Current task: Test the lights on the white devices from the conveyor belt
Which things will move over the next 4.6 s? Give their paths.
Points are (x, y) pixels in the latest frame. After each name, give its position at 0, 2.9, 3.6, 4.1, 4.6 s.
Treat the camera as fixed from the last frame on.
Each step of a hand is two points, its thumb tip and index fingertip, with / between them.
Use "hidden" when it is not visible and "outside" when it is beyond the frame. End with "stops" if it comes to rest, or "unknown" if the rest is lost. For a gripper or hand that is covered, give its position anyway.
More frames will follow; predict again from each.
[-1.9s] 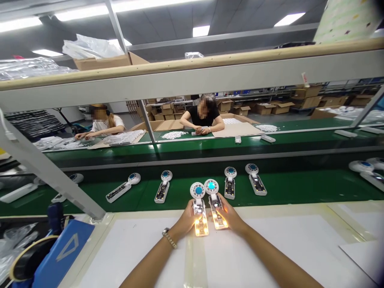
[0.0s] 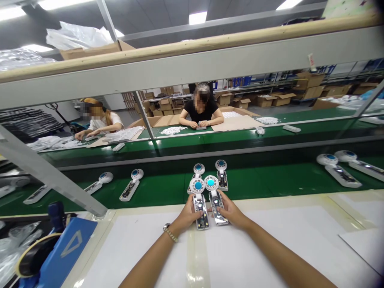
white handheld fan with blue center: (200, 204) (141, 191) stops
white handheld fan with blue center: (216, 201) (160, 184) stops
white handheld fan with blue center: (222, 174) (172, 177) (207, 192) (209, 199) (209, 198)
white handheld fan with blue center: (339, 170) (284, 172) (233, 192) (226, 198) (226, 198)
left hand: (204, 212)/(201, 196) (179, 180)/(172, 180) (210, 201)/(205, 187) stops
right hand: (217, 206)/(214, 189) (264, 174)/(271, 174) (226, 194)/(222, 185) (223, 199)/(220, 190) (223, 200)/(220, 190)

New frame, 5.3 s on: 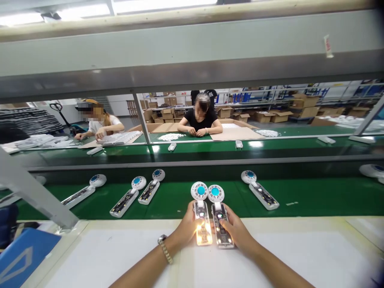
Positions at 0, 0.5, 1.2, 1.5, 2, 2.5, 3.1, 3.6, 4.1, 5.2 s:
white handheld fan with blue center: (202, 214) (202, 214) (202, 214) (202, 213) (202, 213) (203, 213) (202, 216) (216, 187) (175, 191) (175, 191)
white handheld fan with blue center: (220, 216) (220, 216) (221, 216) (221, 216) (221, 215) (221, 215) (224, 219) (236, 184) (195, 186) (195, 186)
white handheld fan with blue center: (260, 190) (260, 190) (260, 190) (260, 190) (260, 190) (260, 190) (260, 190) (260, 190) (187, 186) (205, 209)
white handheld fan with blue center: (373, 172) (373, 172) (373, 172) (373, 172) (373, 172) (373, 172) (373, 172) (373, 172) hidden (222, 210)
left hand: (206, 219)/(202, 203) (206, 218)/(202, 204) (207, 220)/(202, 204) (205, 220)/(202, 204) (209, 222)/(203, 204) (209, 222)/(204, 203) (204, 217)/(204, 208) (208, 180)/(202, 182) (183, 194)/(177, 192) (208, 212)/(204, 201)
right hand: (218, 218)/(215, 205) (218, 217)/(216, 204) (219, 221)/(215, 204) (219, 221)/(215, 204) (219, 221)/(216, 203) (220, 222)/(215, 203) (224, 215)/(217, 208) (231, 178)/(235, 171) unknown

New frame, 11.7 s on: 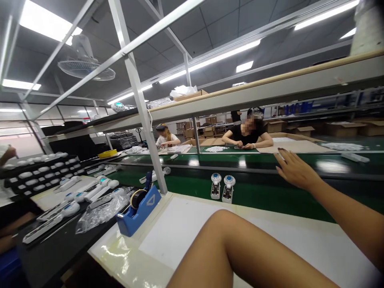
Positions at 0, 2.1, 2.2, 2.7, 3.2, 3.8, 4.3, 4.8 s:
white handheld fan with blue center: outside outside (274, 185) (254, 175) (252, 179) stops
white handheld fan with blue center: hidden (354, 195) (348, 195) (279, 189) (269, 194) stops
right hand: (277, 167)/(274, 154) (349, 186)/(362, 191) (344, 193)/(354, 198) (281, 186)/(275, 190) (269, 192)/(268, 190) stops

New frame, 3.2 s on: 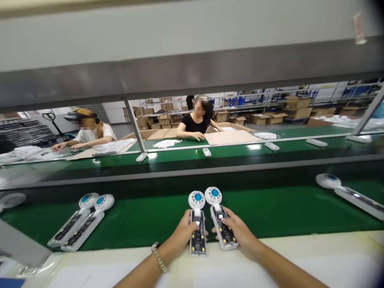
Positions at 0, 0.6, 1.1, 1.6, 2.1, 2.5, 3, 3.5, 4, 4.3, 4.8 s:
white handheld fan with blue center: (197, 223) (199, 222) (199, 224) (199, 226) (199, 227) (199, 228) (199, 228) (195, 235) (192, 226) (188, 216) (92, 241)
white handheld fan with blue center: (220, 218) (220, 218) (221, 219) (221, 220) (220, 220) (220, 219) (220, 218) (223, 225) (228, 222) (209, 208) (209, 211)
white handheld fan with blue center: (351, 196) (351, 196) (351, 196) (351, 196) (351, 196) (351, 196) (351, 196) (351, 196) (351, 196) (351, 196) (233, 204)
left hand: (200, 226)/(199, 215) (205, 224)/(201, 212) (205, 224)/(202, 214) (205, 226)/(202, 214) (206, 231)/(202, 215) (207, 232)/(202, 215) (206, 232)/(202, 215) (196, 211)/(203, 214) (192, 206)/(192, 202) (196, 216)/(185, 196) (211, 241)/(219, 229)
right hand: (221, 216)/(219, 208) (219, 219)/(216, 208) (220, 219)/(217, 209) (219, 219)/(217, 209) (219, 225)/(216, 209) (220, 226)/(216, 209) (219, 225)/(216, 208) (225, 219)/(217, 212) (227, 208)/(220, 206) (222, 226)/(219, 204) (232, 209)/(238, 211)

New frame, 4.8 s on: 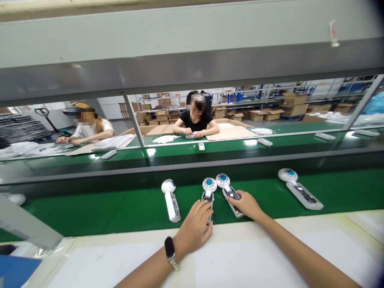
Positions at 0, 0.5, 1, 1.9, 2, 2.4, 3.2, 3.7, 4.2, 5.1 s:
white handheld fan with blue center: (208, 198) (160, 205) stops
white handheld fan with blue center: (230, 195) (214, 231) (211, 230) (210, 230) (211, 229) (210, 230) (210, 229) (210, 229) (227, 197) (214, 175)
white handheld fan with blue center: (300, 189) (300, 189) (300, 189) (300, 189) (300, 189) (300, 189) (300, 189) (300, 189) (205, 197) (217, 208)
left hand: (210, 224)/(217, 213) (201, 213)/(204, 197) (197, 212)/(202, 196) (199, 212)/(204, 197) (199, 212)/(204, 196) (198, 213)/(204, 196) (198, 213)/(204, 195) (202, 210)/(194, 189) (206, 218)/(198, 193) (219, 242)/(215, 210)
right hand: (228, 197)/(234, 199) (210, 235)/(204, 217) (212, 228)/(204, 213) (211, 231)/(204, 214) (211, 232)/(203, 212) (213, 240)/(203, 215) (212, 240)/(204, 213) (212, 243)/(205, 213) (226, 202)/(226, 188) (216, 212)/(211, 202)

